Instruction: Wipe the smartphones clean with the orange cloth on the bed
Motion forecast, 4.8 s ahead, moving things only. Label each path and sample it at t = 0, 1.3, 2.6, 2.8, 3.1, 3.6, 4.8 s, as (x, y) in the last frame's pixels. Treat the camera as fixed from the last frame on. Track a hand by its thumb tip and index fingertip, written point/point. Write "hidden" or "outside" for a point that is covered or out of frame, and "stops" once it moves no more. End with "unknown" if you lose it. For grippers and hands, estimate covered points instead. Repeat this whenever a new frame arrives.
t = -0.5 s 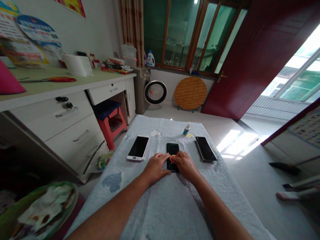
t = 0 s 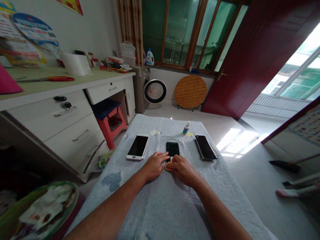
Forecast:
small orange cloth: (169, 167) (177, 151) (173, 156) (172, 160) (173, 162) (176, 154) (170, 152)
left hand: (160, 167)/(171, 157) (170, 172)/(171, 157) stops
right hand: (170, 167)/(168, 171) (178, 153)/(174, 154) (175, 158)/(171, 159) (175, 162)/(170, 163) (177, 164)/(172, 166) (177, 156)/(173, 156) (172, 154)/(168, 154)

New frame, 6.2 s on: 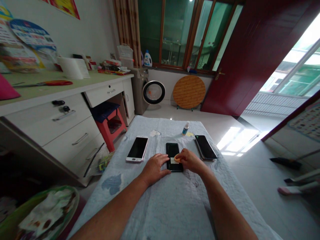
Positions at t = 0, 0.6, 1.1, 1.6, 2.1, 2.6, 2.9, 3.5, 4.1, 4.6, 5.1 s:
small orange cloth: (177, 159) (176, 148) (169, 150) (169, 145) (169, 144) (168, 147) (173, 144) (175, 148) (171, 155) (175, 148) (171, 149)
right hand: (181, 159)/(175, 160) (177, 151)/(174, 150) (171, 154)/(168, 154) (170, 149)/(168, 148) (170, 147)/(168, 146) (169, 151)/(168, 151) (173, 147)/(172, 146) (175, 151)/(175, 151) (171, 154)/(170, 157) (176, 150)/(174, 150) (173, 151)/(169, 151)

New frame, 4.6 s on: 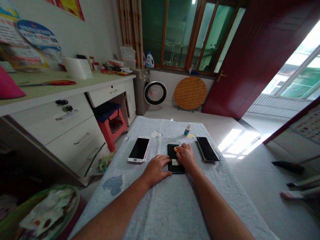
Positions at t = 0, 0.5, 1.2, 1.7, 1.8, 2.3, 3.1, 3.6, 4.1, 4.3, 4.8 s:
small orange cloth: (177, 149) (172, 151) (168, 144) (167, 150) (167, 151) (169, 146) (173, 144) (177, 146) (180, 154) (180, 159) (181, 165)
right hand: (177, 151)/(175, 151) (175, 152)/(170, 152) (168, 144)/(168, 146) (167, 151)/(168, 153) (168, 152)/(168, 155) (169, 149)/(170, 150) (172, 145)/(173, 146) (178, 146)/(178, 148) (180, 155)/(181, 159) (181, 160)/(181, 163) (181, 165)/(182, 169)

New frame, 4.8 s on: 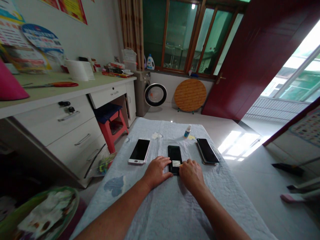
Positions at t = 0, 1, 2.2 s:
small orange cloth: (181, 166) (170, 167) (171, 149)
right hand: (182, 166)/(182, 170) (171, 167)/(170, 168) (171, 151)/(172, 151)

